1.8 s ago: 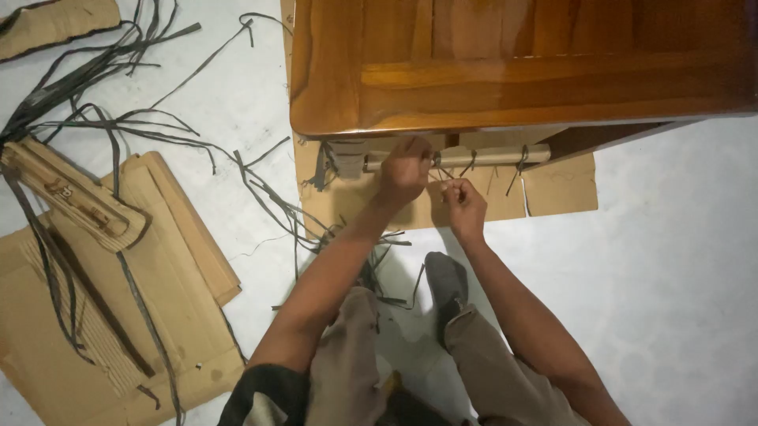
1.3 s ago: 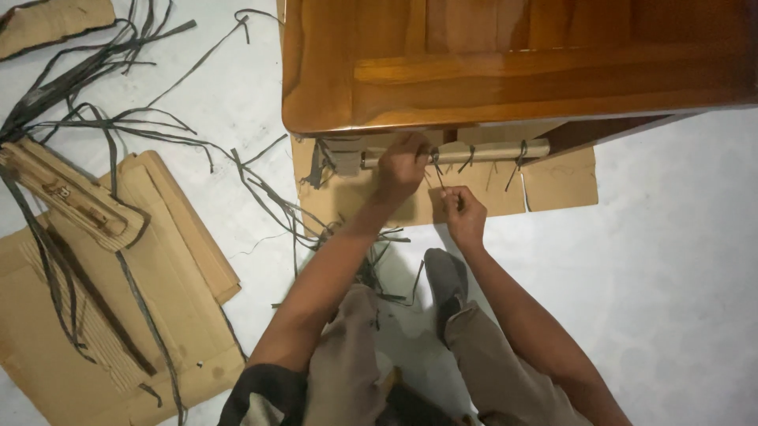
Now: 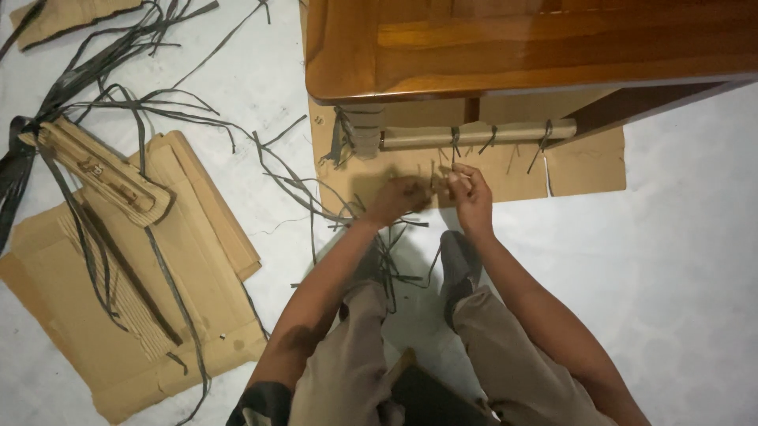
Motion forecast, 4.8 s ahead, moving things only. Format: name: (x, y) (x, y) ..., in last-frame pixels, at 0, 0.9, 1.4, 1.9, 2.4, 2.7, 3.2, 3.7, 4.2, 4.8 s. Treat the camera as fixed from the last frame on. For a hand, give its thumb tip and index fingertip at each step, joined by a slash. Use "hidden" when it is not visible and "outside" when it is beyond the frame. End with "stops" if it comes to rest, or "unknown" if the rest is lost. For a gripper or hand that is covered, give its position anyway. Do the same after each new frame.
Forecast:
black plastic string: (432, 180) (428, 169) (430, 176) (431, 179) (425, 174) (424, 172) (423, 155) (426, 146) (424, 141) (426, 153)
left hand: (429, 195)/(431, 195) (410, 146)/(406, 151) (428, 168)/(423, 168) (417, 154)/(414, 157) (417, 133)/(415, 143) (421, 142)/(412, 151) (426, 133)/(418, 131) (413, 144)/(410, 149) (414, 153)/(415, 152) (426, 150)/(417, 152)
right hand: (452, 175)/(452, 167) (454, 190)/(449, 194) (439, 185)/(436, 182) (444, 177)/(430, 180) (433, 150)/(417, 154) (434, 144)/(415, 147) (418, 176)/(420, 174) (431, 160)/(427, 169) (436, 122)/(433, 132) (429, 145)/(415, 156)

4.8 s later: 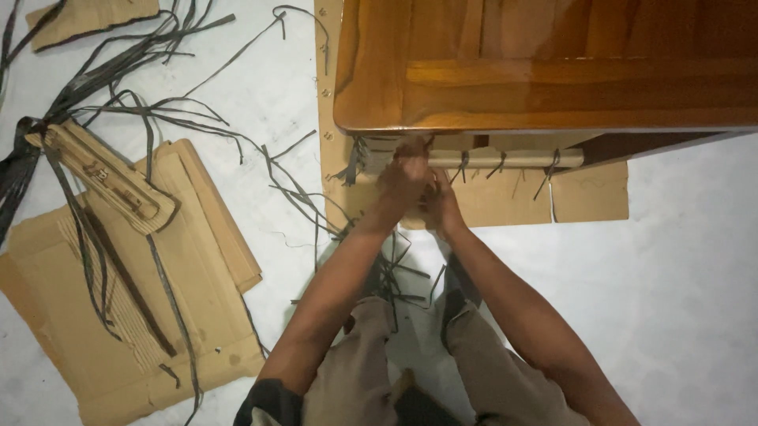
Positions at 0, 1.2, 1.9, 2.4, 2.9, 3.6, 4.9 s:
left hand: (427, 164)/(418, 165) (428, 156)/(428, 153) (445, 167)/(431, 154) (438, 159)/(441, 158) (425, 157)/(423, 159) (431, 164)/(422, 164) (428, 155)/(420, 162)
right hand: (432, 161)/(416, 170) (441, 174)/(437, 173) (425, 199)/(418, 190) (434, 172)/(431, 169) (440, 159)/(449, 164) (439, 162)/(436, 166) (439, 183)/(433, 164)

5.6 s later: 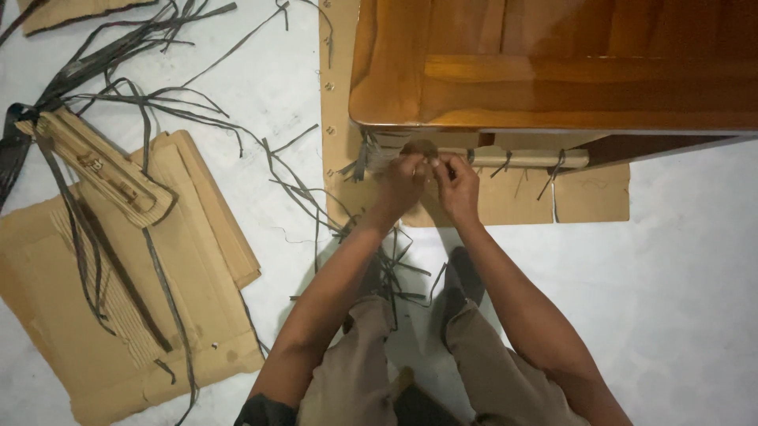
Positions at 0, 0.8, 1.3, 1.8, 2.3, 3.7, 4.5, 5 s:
varnished wooden chair: (551, 66) (551, 66) (551, 66) (551, 66) (551, 66) (551, 66) outside outside
large flat cardboard sheet: (486, 180) (486, 180) (486, 180) (486, 180) (486, 180) (486, 180) (486, 180) (532, 120)
black plastic string: (431, 159) (431, 159) (434, 154) (435, 156) (432, 159) (424, 146) (415, 131) (406, 115)
left hand: (427, 161)/(427, 162) (427, 158)/(425, 157) (422, 161)/(421, 165) (433, 163)/(431, 161) (417, 160)/(416, 166) (409, 148)/(407, 149) (517, 61)/(566, 3) (499, 16)/outside
right hand: (434, 161)/(432, 164) (436, 164)/(435, 161) (441, 164)/(437, 166) (438, 164)/(436, 161) (433, 171)/(434, 171) (465, 185)/(463, 187) outside outside

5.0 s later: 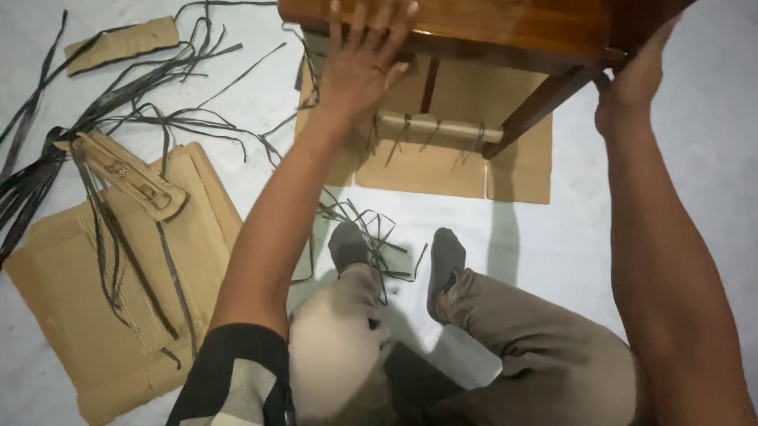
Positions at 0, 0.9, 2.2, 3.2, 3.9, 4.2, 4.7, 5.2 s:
varnished wooden chair: (480, 30) (520, 100) (366, 197) stops
large flat cardboard sheet: (432, 106) (462, 144) (431, 149) stops
wide corrugated cardboard strip: (134, 175) (134, 175) (134, 175) (134, 175) (185, 263) (220, 278) (237, 288) (220, 311)
narrow printed cardboard strip: (122, 169) (122, 169) (122, 169) (122, 169) (197, 243) (228, 260) (254, 260) (264, 247)
left hand: (410, 61)/(413, 11) (372, 76)/(370, 30) (388, 313)/(388, 304) (198, 276)/(180, 278) (230, 324)/(225, 318) (260, 342)/(262, 345) (281, 337)/(273, 335) (262, 368)/(257, 366)
right hand: (680, 26)/(642, 9) (635, 137)/(608, 121) (411, 296)/(421, 280) (340, 358)/(334, 314) (323, 357)/(328, 309) (328, 329)/(330, 302) (291, 330)/(280, 317) (282, 314)/(282, 307)

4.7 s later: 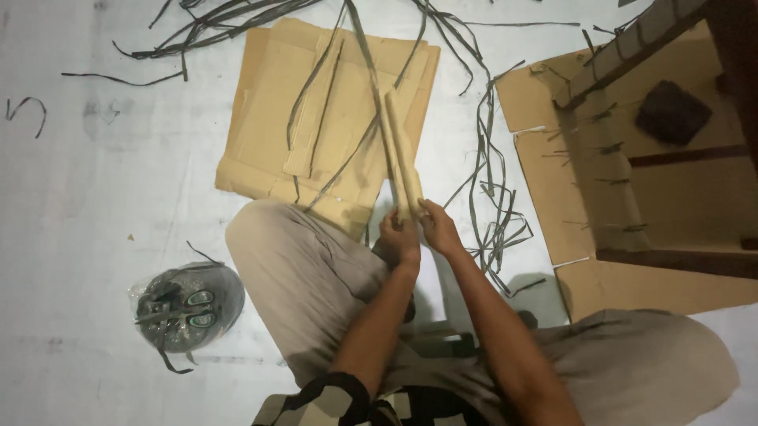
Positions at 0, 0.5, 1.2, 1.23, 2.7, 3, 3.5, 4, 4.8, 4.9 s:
wide corrugated cardboard strip: (400, 154) (390, 155) (473, 160) (477, 164) outside outside outside outside stops
narrow printed cardboard strip: (405, 151) (424, 148) (449, 155) stops
left hand: (406, 215)/(400, 208) (394, 218)/(386, 215) (483, 235)/(459, 201) (489, 235)/(467, 202) outside outside outside/(740, 250) (706, 254)/(706, 232) (533, 272)/(533, 264) (561, 268)/(560, 264)
right hand: (422, 216)/(421, 200) (436, 196)/(430, 194) (501, 194)/(507, 168) (510, 193)/(513, 168) outside outside (747, 286)/outside (724, 287)/outside (579, 289)/(583, 291) (581, 284)/(578, 286)

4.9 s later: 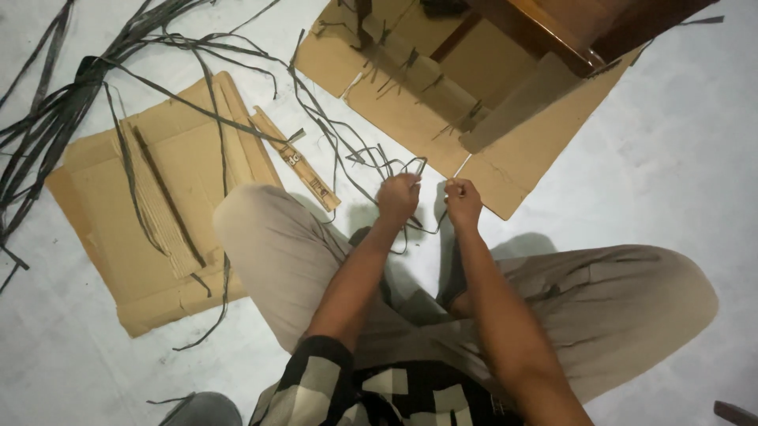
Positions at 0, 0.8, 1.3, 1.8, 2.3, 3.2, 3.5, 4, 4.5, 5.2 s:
long black plastic string: (434, 227) (439, 153) (461, 168) (460, 149) (486, 136) (555, 85) (562, 78) (571, 65) (523, 81) (507, 83)
left hand: (418, 185)/(418, 182) (408, 140)/(399, 129) (396, 136)/(379, 125) (466, 148)/(456, 143) (456, 124)/(454, 123) (476, 78)/(477, 68) (459, 75)/(455, 70) (478, 83)/(485, 83) (491, 85)/(493, 88) (503, 96)/(505, 105)
right hand: (449, 181)/(450, 183) (473, 165)/(471, 169) (527, 197)/(523, 199) (478, 150)/(469, 128) (511, 149)/(514, 151) (549, 79)/(547, 74) (564, 76)/(559, 69) (591, 69)/(580, 82) (536, 84)/(534, 72) (520, 75)/(532, 76)

